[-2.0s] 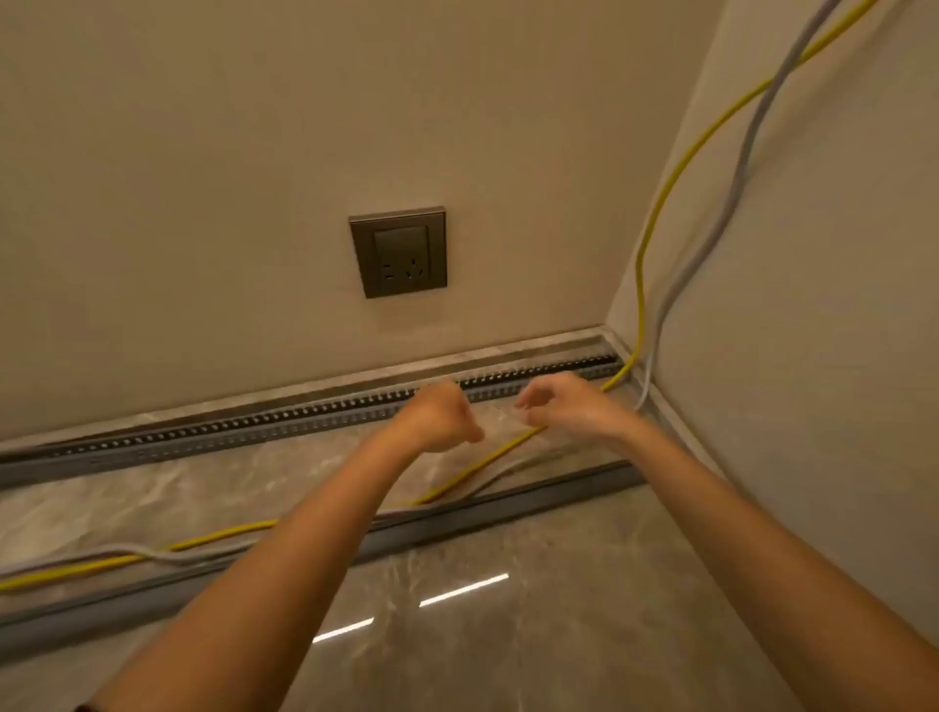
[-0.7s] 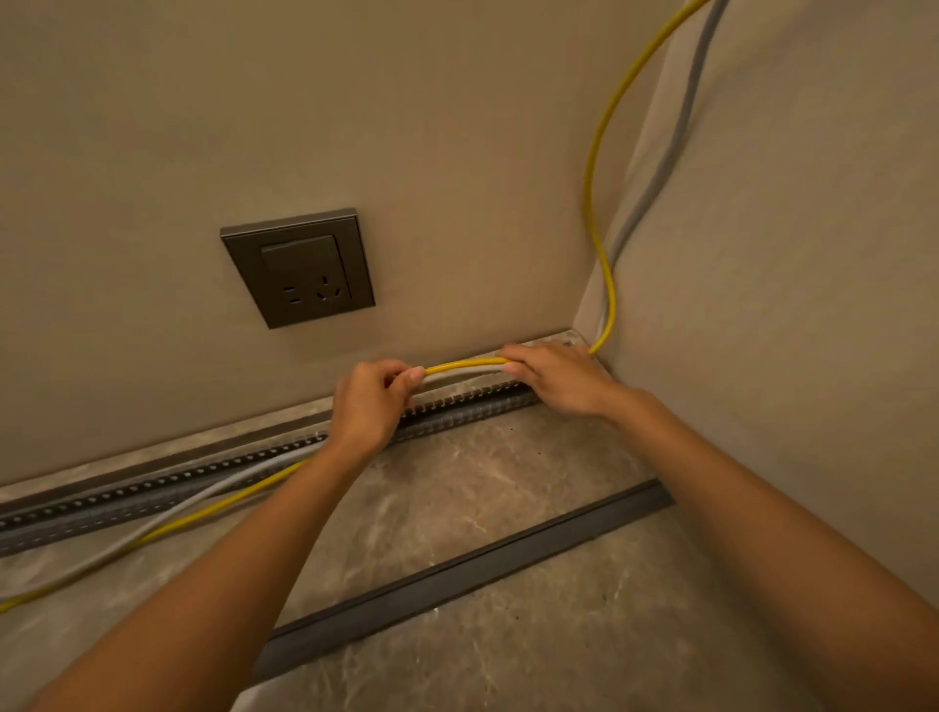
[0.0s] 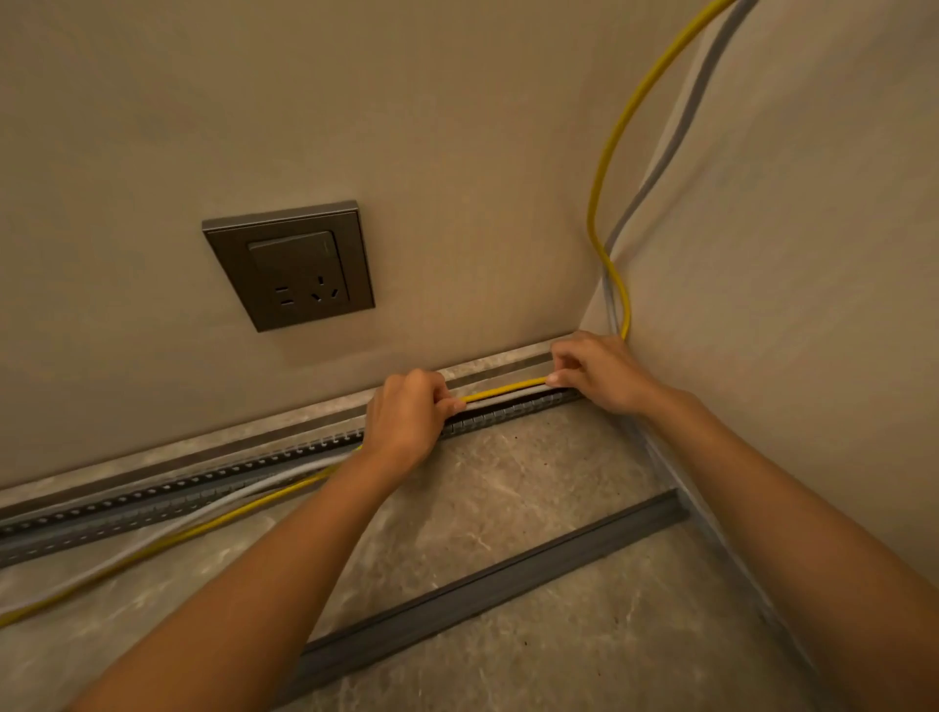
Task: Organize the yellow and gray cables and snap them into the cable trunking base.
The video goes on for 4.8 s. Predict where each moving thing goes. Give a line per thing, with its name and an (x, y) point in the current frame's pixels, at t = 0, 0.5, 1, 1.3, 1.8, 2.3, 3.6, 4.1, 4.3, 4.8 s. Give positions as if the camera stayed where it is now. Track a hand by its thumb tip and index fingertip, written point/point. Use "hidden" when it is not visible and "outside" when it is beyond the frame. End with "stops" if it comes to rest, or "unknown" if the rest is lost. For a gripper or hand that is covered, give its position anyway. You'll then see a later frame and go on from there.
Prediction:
yellow and gray cables: (502, 392) (506, 396) (512, 399) (531, 392) (551, 385) (529, 386) (373, 448) (343, 431) (339, 431) (352, 433)
left hand: (462, 394)/(447, 406) (458, 392)/(445, 393) (432, 475)/(439, 456) (469, 402)/(484, 385) (490, 405)/(507, 375) (476, 405)/(482, 376) (322, 476)/(328, 452) (268, 448)/(276, 438) (260, 445)/(272, 431) (294, 464)/(307, 405)
right hand: (547, 380)/(565, 381) (549, 380)/(559, 376) (566, 377)/(569, 381) (617, 415)/(590, 385) (625, 381)/(588, 330) (595, 347)/(572, 346) (412, 438)/(395, 401) (406, 422)/(390, 389) (414, 426)/(392, 392) (375, 460)/(388, 392)

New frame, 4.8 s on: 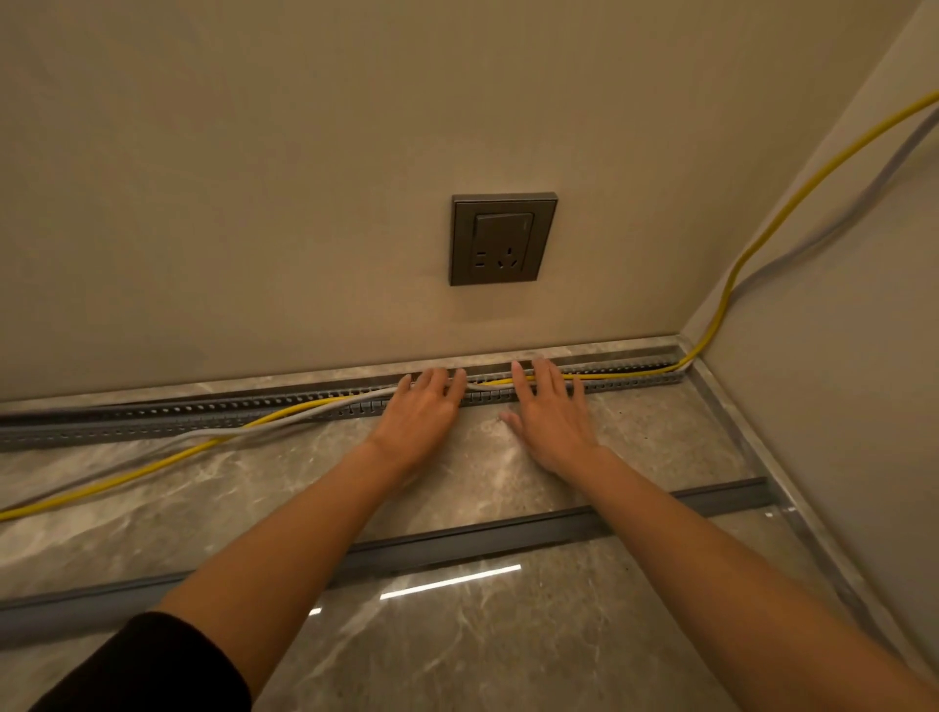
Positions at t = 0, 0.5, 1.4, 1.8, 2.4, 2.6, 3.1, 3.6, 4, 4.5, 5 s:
yellow and gray cables: (490, 383) (490, 389) (364, 402) (330, 399) (309, 399) (298, 400) (344, 402) (421, 397) (466, 391) (450, 393) (360, 401)
left hand: (443, 399)/(455, 355) (454, 403)/(451, 389) (301, 407)/(304, 397) (264, 400)/(275, 393) (257, 394)/(263, 397) (253, 424)/(256, 411) (262, 405)/(272, 396) (350, 406)/(367, 392) (412, 412)/(418, 390) (410, 412)/(416, 399) (305, 409)/(316, 406)
right hand: (503, 409)/(517, 357) (518, 402)/(522, 388) (429, 421)/(406, 399) (391, 429)/(380, 395) (363, 428)/(363, 401) (334, 431)/(327, 385) (409, 418)/(419, 397) (492, 407)/(510, 393) (512, 404)/(530, 388) (482, 399)/(496, 389) (398, 415)/(402, 404)

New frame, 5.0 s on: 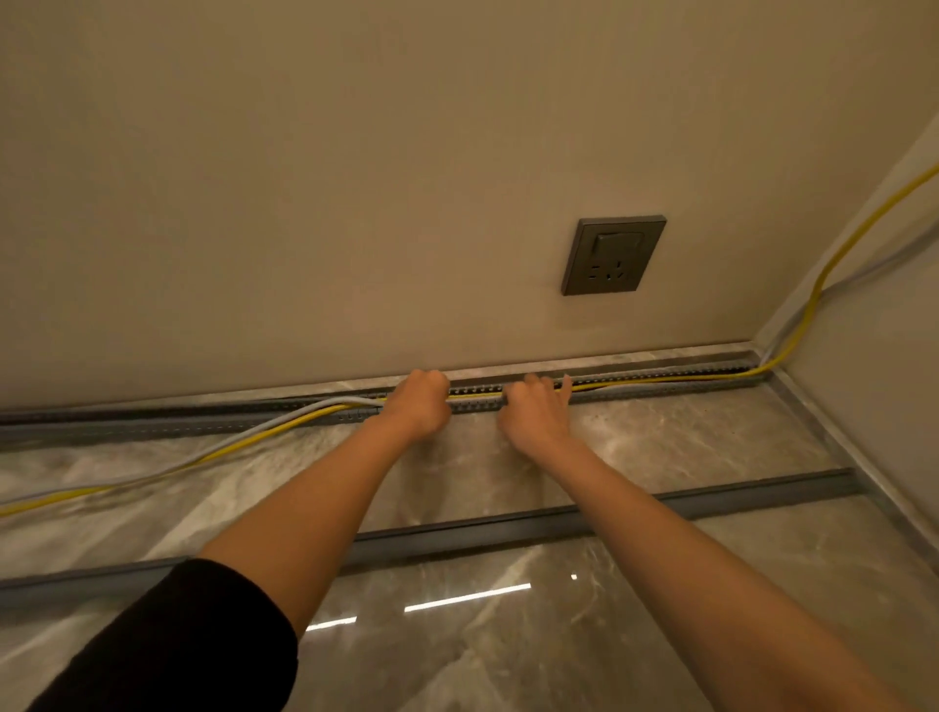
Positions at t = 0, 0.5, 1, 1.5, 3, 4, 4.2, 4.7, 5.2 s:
yellow and gray cables: (475, 396) (328, 407) (300, 405) (305, 396) (167, 432) (181, 437) (180, 434) (188, 434) (257, 428)
gray slotted trunking base: (352, 411) (352, 411) (352, 411) (352, 411) (352, 411) (371, 419) stops
left hand: (432, 402)/(436, 401) (269, 414)/(281, 403) (259, 411)/(265, 405) (243, 397)/(260, 391) (122, 437)/(144, 412) (110, 450)/(150, 434) (91, 437)/(140, 433) (107, 437)/(139, 425) (192, 428)/(219, 418)
right hand: (510, 408)/(508, 400) (366, 414)/(367, 396) (337, 402)/(340, 390) (346, 404)/(351, 395) (205, 428)/(194, 406) (233, 436)/(216, 406) (216, 424)/(227, 420) (228, 451)/(225, 407) (297, 448)/(293, 410)

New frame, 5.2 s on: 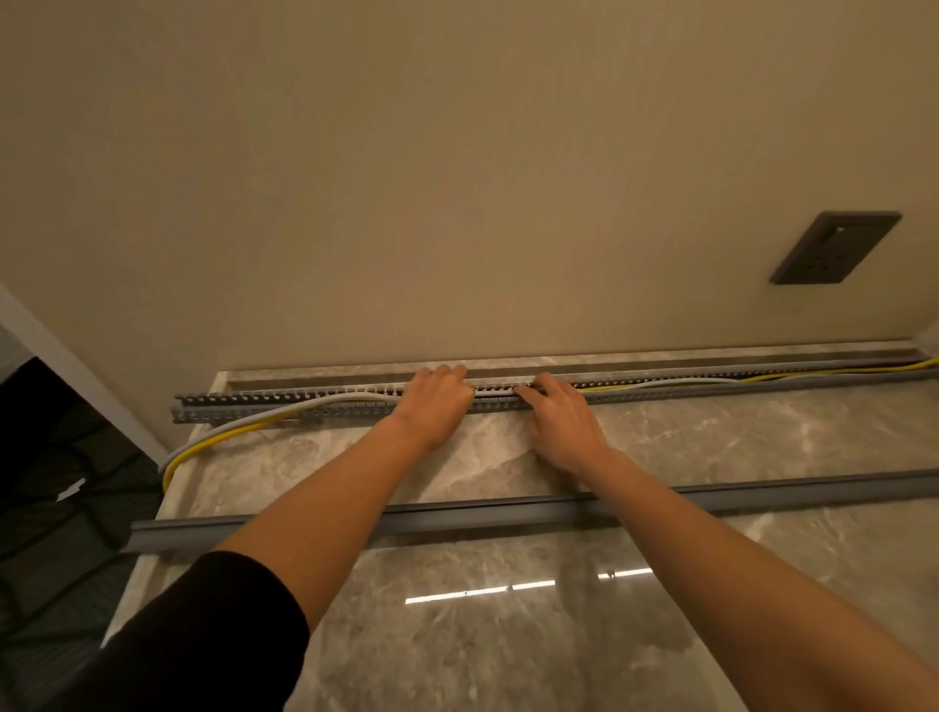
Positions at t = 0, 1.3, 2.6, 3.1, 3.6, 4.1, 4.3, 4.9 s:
left hand: (449, 389)/(459, 382) (443, 412)/(460, 402) (254, 397)/(270, 374) (200, 412)/(208, 388) (211, 419)/(215, 384) (180, 462)/(191, 425) (190, 410)/(208, 381) (200, 396)/(221, 368)
right hand: (534, 413)/(519, 380) (531, 414)/(540, 400) (319, 416)/(330, 394) (334, 406)/(341, 397) (340, 409)/(349, 401) stops

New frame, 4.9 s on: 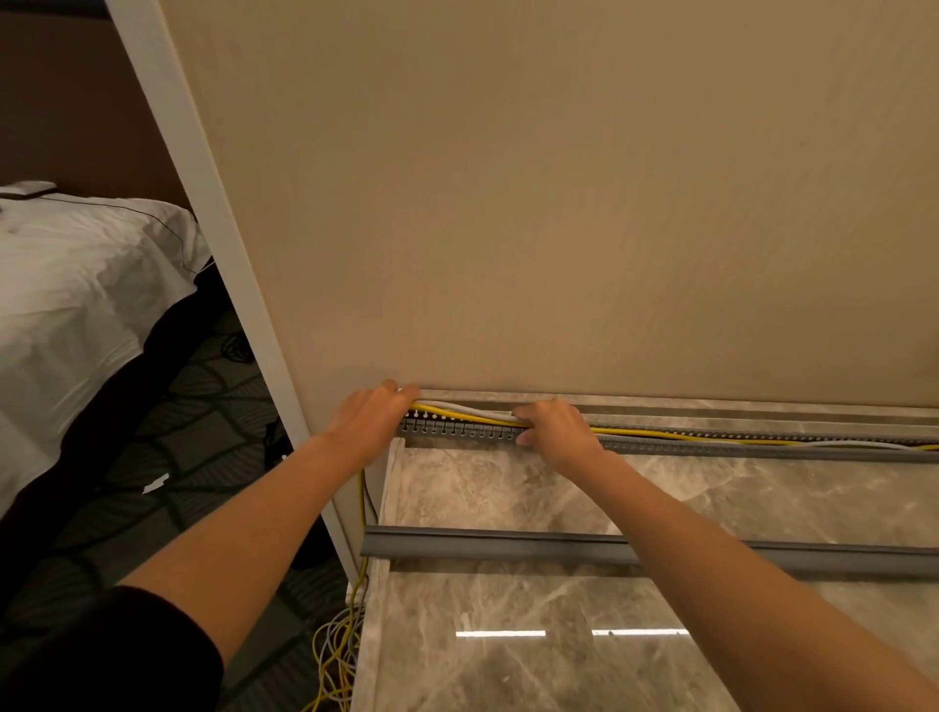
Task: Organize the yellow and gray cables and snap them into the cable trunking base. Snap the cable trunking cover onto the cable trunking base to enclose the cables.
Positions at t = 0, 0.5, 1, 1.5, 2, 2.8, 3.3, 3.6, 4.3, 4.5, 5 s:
yellow and gray cables: (609, 432) (633, 435) (647, 440) (641, 438) (671, 436) (752, 447) outside stops
gray trunking cover strip: (609, 551) (609, 551) (609, 551) (609, 551) (609, 551) (609, 551) (657, 522) (678, 525) (677, 446) (666, 422) (658, 433)
left hand: (399, 411)/(412, 386) (434, 413)/(438, 404) (448, 415)/(435, 399) (435, 429)/(453, 409) (521, 432)/(537, 418) (669, 456)/(665, 451) outside outside outside outside outside/(913, 417)
right hand: (524, 435)/(524, 433) (556, 438)/(541, 406) (570, 442)/(528, 408) (572, 445)/(536, 402) (618, 466)/(607, 442) (757, 495)/(738, 462) outside outside outside outside outside

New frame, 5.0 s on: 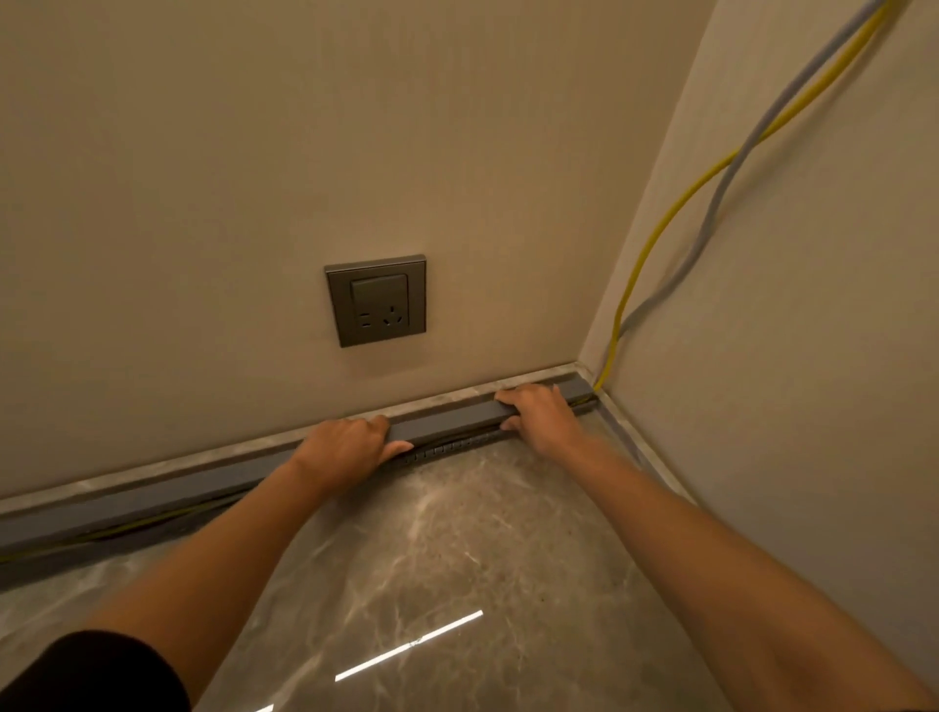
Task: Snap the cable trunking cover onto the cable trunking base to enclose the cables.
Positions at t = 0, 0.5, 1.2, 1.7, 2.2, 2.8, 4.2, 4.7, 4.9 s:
gray slotted trunking base: (242, 508) (242, 508) (242, 508) (242, 508) (242, 508) (242, 508) (442, 462) (444, 463) (437, 469)
gray trunking cover strip: (286, 464) (286, 473) (311, 472) (327, 468) (350, 458) (353, 451) (353, 460) (351, 456) (344, 458)
left hand: (408, 436)/(377, 420) (415, 443)/(385, 428) (441, 438)/(431, 421) (496, 428)/(483, 409) (518, 406)/(511, 399) (523, 401)/(518, 388) (552, 409)/(533, 420) (556, 416)/(539, 417) (552, 413)/(551, 410)
right hand: (502, 421)/(496, 398) (513, 427)/(504, 404) (562, 416)/(546, 403) (580, 400)/(573, 377) (626, 424)/(612, 407) (592, 386)/(572, 372) (583, 416)/(567, 407) stops

